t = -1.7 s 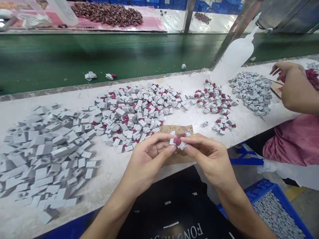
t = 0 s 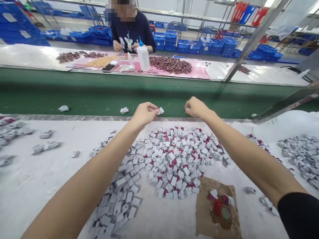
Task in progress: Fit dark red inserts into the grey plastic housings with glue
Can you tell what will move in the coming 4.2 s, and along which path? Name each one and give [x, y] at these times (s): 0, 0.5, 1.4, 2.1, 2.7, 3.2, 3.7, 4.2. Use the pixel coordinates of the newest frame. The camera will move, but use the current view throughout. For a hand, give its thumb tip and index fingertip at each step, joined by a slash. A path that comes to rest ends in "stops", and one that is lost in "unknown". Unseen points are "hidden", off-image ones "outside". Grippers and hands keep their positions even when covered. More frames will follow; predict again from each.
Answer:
dark red insert with grey end: [161, 111] [177, 158] stops
grey plastic housing: [159, 112] [173, 157] stops
dark red insert with grey end: [180, 116] [214, 124] [265, 230] [260, 228] [254, 227] [241, 223] [258, 235] outside
grey plastic housing: hidden hidden hidden [177, 210] [186, 214] [187, 218] outside outside
left hand: [159, 111]/[157, 110] [162, 114]/[155, 108] [138, 206]/[132, 194] [173, 216]/[178, 205] [185, 219]/[188, 213] [187, 222]/[188, 212] [246, 237]/[238, 220] outside/[254, 236]
right hand: [179, 111]/[181, 106] [212, 129]/[211, 129] outside/[269, 231] [266, 236]/[261, 227] [256, 229]/[255, 224] [245, 227]/[242, 223] [255, 233]/[257, 228] outside

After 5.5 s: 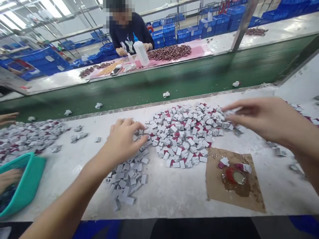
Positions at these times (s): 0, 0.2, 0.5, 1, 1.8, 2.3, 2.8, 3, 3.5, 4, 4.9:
dark red insert with grey end: [227, 114] [259, 155] [272, 177] [268, 185] [274, 187] [273, 193] [183, 91] [184, 87] [177, 97] stops
grey plastic housing: hidden hidden [166, 158] [192, 183] [249, 181] [253, 183] [180, 92] [181, 88] [175, 99] stops
dark red insert with grey end: [236, 84] [236, 84] [236, 84] [236, 84] [236, 84] [236, 84] [236, 84] [236, 84] [223, 108] [286, 187] [286, 197]
left hand: [149, 132]/[146, 131] [145, 139]/[141, 141] [155, 154]/[153, 152] [180, 183]/[175, 177] [260, 187]/[245, 176] [260, 188]/[261, 185] [181, 93]/[178, 93] [186, 84]/[181, 85] [159, 112]/[158, 110] [149, 136]/[148, 137] [185, 182]/[184, 178]
right hand: [220, 116]/[219, 113] [258, 151]/[255, 143] [279, 178]/[274, 173] [270, 187]/[265, 181] [269, 185]/[271, 178] [261, 189]/[258, 180] [218, 99]/[211, 93] [191, 90]/[189, 86] [214, 109]/[220, 108] [278, 184]/[280, 180] [274, 190]/[276, 184]

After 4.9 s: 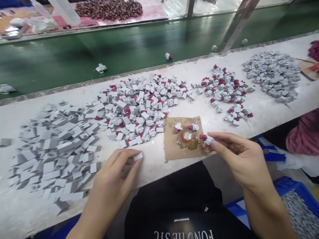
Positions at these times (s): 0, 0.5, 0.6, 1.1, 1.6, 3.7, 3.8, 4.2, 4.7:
dark red insert with grey end: [206, 139] [194, 138] [193, 138] [201, 134] [177, 120] [96, 65] stops
grey plastic housing: [138, 157] [165, 154] [168, 153] [185, 134] [171, 128] [92, 67] stops
dark red insert with grey end: [168, 56] [168, 56] [168, 56] [168, 56] [168, 56] hidden hidden [198, 137] [199, 136]
grey plastic housing: hidden hidden hidden hidden hidden [85, 124] [97, 133] [141, 149] [177, 138]
left hand: [140, 159]/[141, 155] [173, 158]/[168, 153] [177, 155]/[171, 150] [193, 137]/[188, 133] [180, 132]/[180, 127] [89, 113]/[95, 116] [99, 123]/[108, 123] [147, 151]/[145, 146] [185, 142]/[180, 137]
right hand: [208, 140]/[210, 135] [198, 139]/[196, 134] [198, 139]/[195, 134] [200, 137]/[201, 130] [183, 133]/[177, 127] unknown

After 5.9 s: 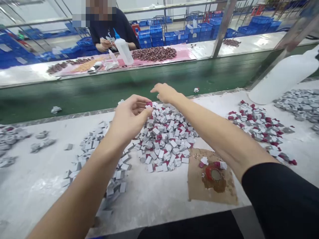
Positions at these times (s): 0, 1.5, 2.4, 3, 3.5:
dark red insert with grey end: [150, 105] [158, 112] stops
grey plastic housing: [148, 108] [155, 113] stops
dark red insert with grey end: hidden hidden [229, 180] [232, 189] [223, 196]
grey plastic housing: hidden [128, 148] [178, 190] [210, 178] [208, 181]
left hand: [153, 108]/[150, 104] [135, 149]/[133, 145] [179, 193]/[180, 188] [217, 182]/[215, 177] [216, 184]/[218, 181]

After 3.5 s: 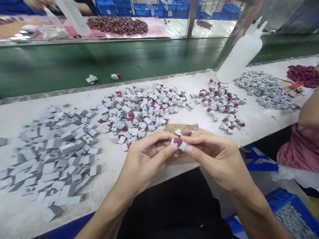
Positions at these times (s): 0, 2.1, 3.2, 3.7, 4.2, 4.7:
dark red insert with grey end: [181, 144] [9, 84] stops
grey plastic housing: [174, 142] [3, 88] stops
dark red insert with grey end: [115, 76] hidden [198, 142] [192, 142] [198, 144] [195, 145]
grey plastic housing: hidden hidden [105, 141] [143, 161] [181, 143] [192, 142]
left hand: [181, 143]/[183, 140] [94, 122]/[92, 124] [107, 145]/[104, 146] [146, 167]/[146, 159] [189, 149]/[185, 143] [192, 148]/[193, 144]

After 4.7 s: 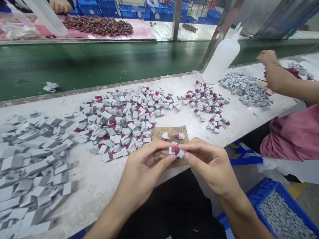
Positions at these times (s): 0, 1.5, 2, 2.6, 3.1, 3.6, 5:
dark red insert with grey end: [178, 151] [63, 76] stops
grey plastic housing: [171, 151] [58, 78] stops
dark red insert with grey end: hidden hidden hidden [198, 141] [187, 144] [179, 147] [165, 128]
grey plastic housing: hidden hidden hidden [82, 158] [114, 180] [130, 171] [158, 127]
left hand: [176, 154]/[178, 150] [51, 158]/[51, 154] [49, 149]/[58, 153] [84, 160]/[85, 159] [113, 186]/[114, 177] [131, 175]/[135, 167] [160, 127]/[160, 125]

